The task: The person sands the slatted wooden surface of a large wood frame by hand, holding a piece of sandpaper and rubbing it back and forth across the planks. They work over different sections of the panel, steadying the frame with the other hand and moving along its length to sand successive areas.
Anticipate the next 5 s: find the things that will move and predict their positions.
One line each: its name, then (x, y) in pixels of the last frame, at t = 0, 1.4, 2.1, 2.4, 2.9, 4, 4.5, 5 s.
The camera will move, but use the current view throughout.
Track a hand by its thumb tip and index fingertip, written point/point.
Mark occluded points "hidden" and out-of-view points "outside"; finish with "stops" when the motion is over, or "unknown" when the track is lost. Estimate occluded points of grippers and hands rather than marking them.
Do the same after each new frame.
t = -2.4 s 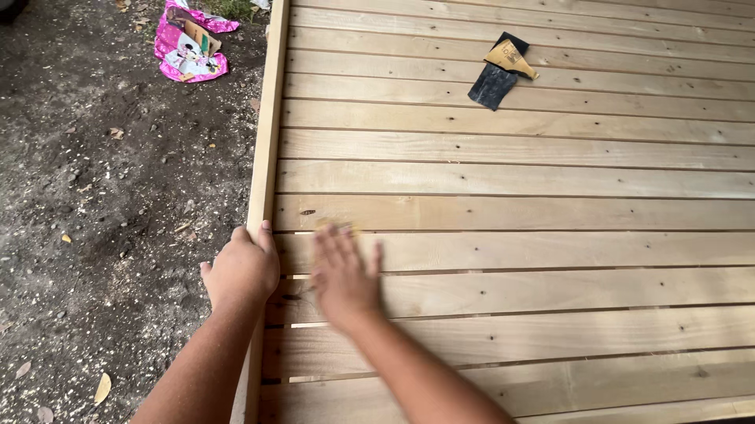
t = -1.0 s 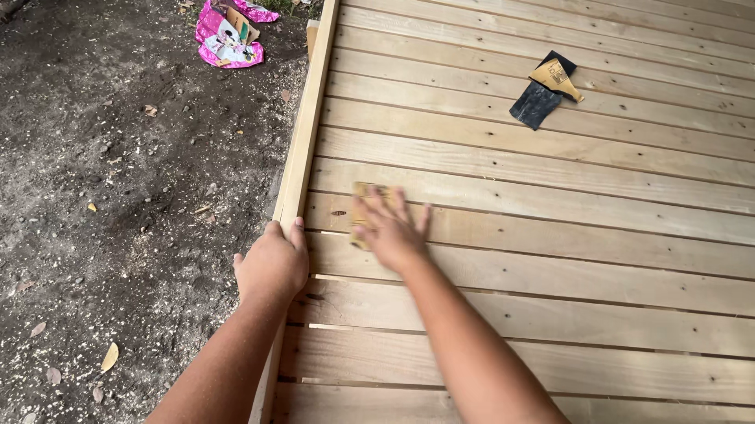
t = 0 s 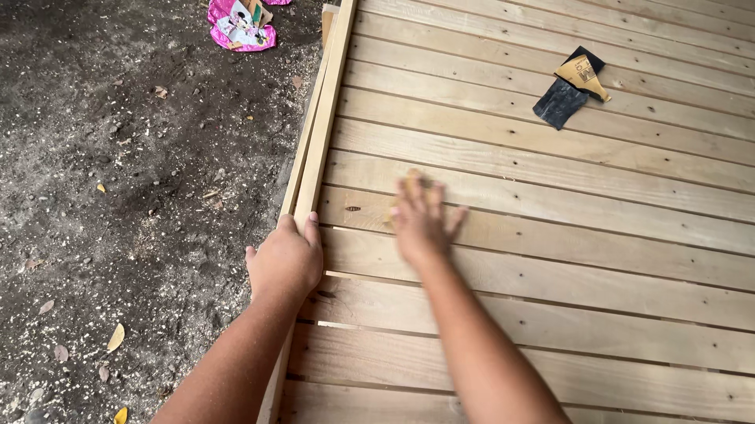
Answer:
tan folded sandpaper piece: (409, 203) (352, 199) (372, 248) (487, 210) (449, 226) (389, 209) (493, 208) (412, 212)
left hand: (311, 216)/(293, 232) (310, 220)/(292, 237) (307, 216)/(289, 230) (306, 214)/(287, 230) (301, 215)/(284, 227) stops
right hand: (396, 207)/(400, 177) (334, 224)/(332, 183) (366, 250)/(366, 214) (466, 208)/(483, 180) (440, 225)/(453, 193) (380, 220)/(386, 185) (476, 209)/(492, 182) (396, 217)/(410, 189)

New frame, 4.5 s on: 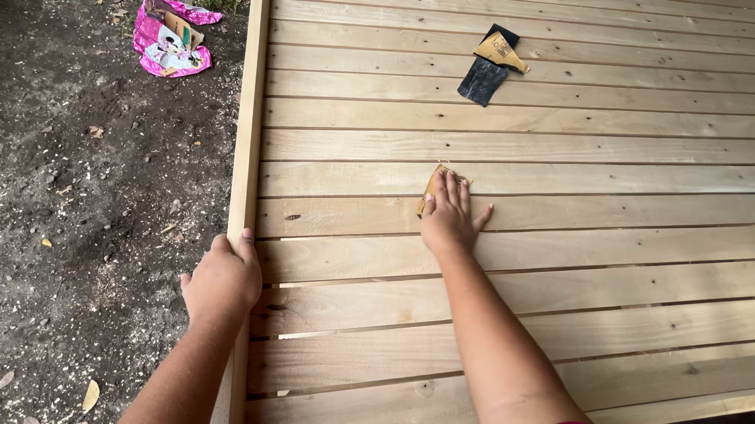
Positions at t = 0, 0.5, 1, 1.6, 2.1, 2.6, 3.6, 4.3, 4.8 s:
tan folded sandpaper piece: (442, 192) (365, 210) (418, 255) (417, 186) (382, 243) (408, 163) (301, 187) (265, 189) (263, 190)
left hand: (244, 234)/(231, 249) (247, 237)/(235, 253) (306, 210)/(286, 165) (332, 228)/(316, 194) (399, 275)/(389, 232) (422, 186)/(421, 157) (326, 213)/(320, 181) (285, 204)/(260, 193) (281, 202)/(268, 188)
right hand: (426, 195)/(437, 167) (349, 218)/(359, 187) (392, 263)/(412, 233) (398, 204)/(405, 171) (440, 207)/(450, 180) (440, 207)/(454, 179) stops

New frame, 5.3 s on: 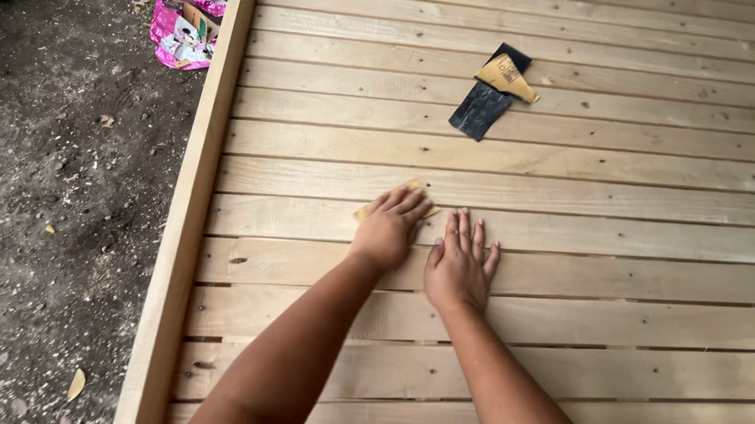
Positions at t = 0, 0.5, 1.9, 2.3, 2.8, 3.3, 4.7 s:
tan folded sandpaper piece: (396, 207) (269, 221) (371, 219) (353, 240) (399, 182) (399, 183) (363, 195)
left hand: (408, 226)/(418, 203) (297, 223)/(301, 198) (387, 242)/(402, 217) (377, 260)/(395, 234) (416, 200)/(428, 179) (418, 200)/(428, 178) (382, 207)/(391, 184)
right hand: (440, 243)/(456, 210) (438, 242)/(454, 210) (425, 232)/(450, 202) (426, 232)/(452, 203) (424, 229)/(452, 201) (425, 233)/(452, 202) (423, 228)/(444, 197)

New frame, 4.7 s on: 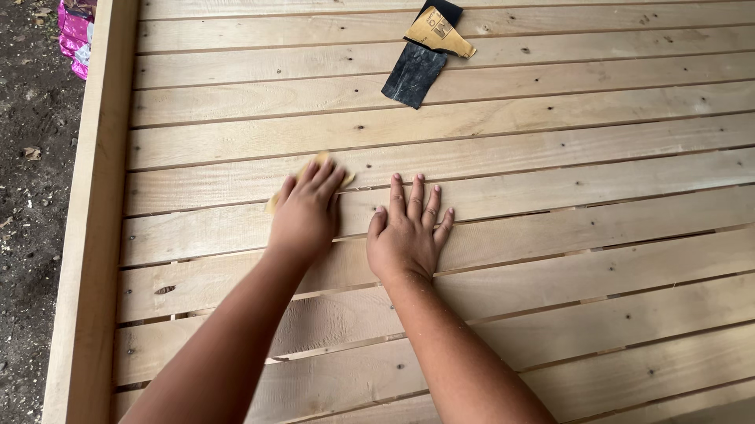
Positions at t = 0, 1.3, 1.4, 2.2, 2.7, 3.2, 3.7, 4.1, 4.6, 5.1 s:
tan folded sandpaper piece: (311, 187) (267, 230) (251, 260) (264, 182) (233, 256) (213, 270) (206, 226) (179, 172) (177, 195) (184, 259)
left hand: (334, 197)/(340, 170) (298, 232)/(302, 203) (283, 261)/(288, 230) (291, 186)/(292, 160) (259, 258)/(262, 228) (245, 265)/(249, 236) (232, 220)/(233, 196) (203, 173)/(200, 151) (193, 208)/(187, 180) (206, 264)/(201, 235)
right hand: (382, 211)/(398, 174) (344, 208)/(378, 169) (344, 207)/(378, 170) (336, 209)/(381, 169) (339, 209)/(383, 167) (341, 207)/(384, 166) (343, 206)/(387, 166) stops

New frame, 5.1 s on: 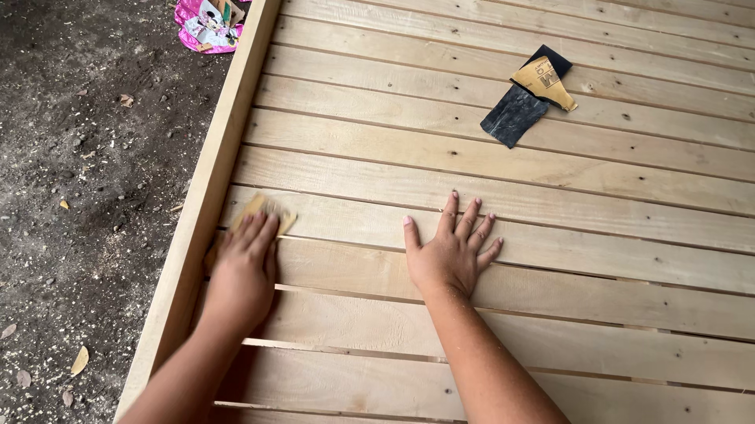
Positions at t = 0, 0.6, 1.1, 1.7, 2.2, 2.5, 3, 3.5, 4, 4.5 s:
tan folded sandpaper piece: (251, 231) (260, 234) (275, 258) (277, 234) (276, 148) (260, 310) (265, 206) (267, 153) (260, 225) (277, 303)
left hand: (269, 241)/(271, 212) (281, 247)/(285, 220) (298, 267)/(308, 235) (302, 246)/(310, 218) (296, 161)/(302, 139) (283, 320)/(293, 286) (282, 218)/(289, 193) (287, 163)/(291, 143) (283, 235)/(292, 210) (303, 311)/(313, 276)

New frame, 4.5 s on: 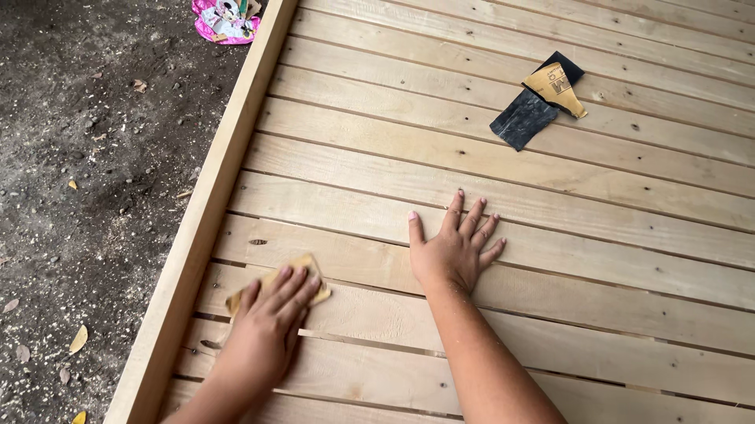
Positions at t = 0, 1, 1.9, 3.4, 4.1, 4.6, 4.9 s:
tan folded sandpaper piece: (278, 291) (344, 176) (367, 199) (418, 229) (345, 361) (452, 160) (367, 317)
left hand: (303, 301)/(315, 266) (361, 192)/(373, 167) (384, 226)/(400, 196) (439, 245)/(457, 209) (379, 377)/(403, 332) (480, 176)/(490, 144) (398, 337)/(417, 288)
right hand: (413, 217)/(464, 191) (410, 218)/(461, 193) (428, 222)/(456, 193) (461, 247)/(495, 220) stops

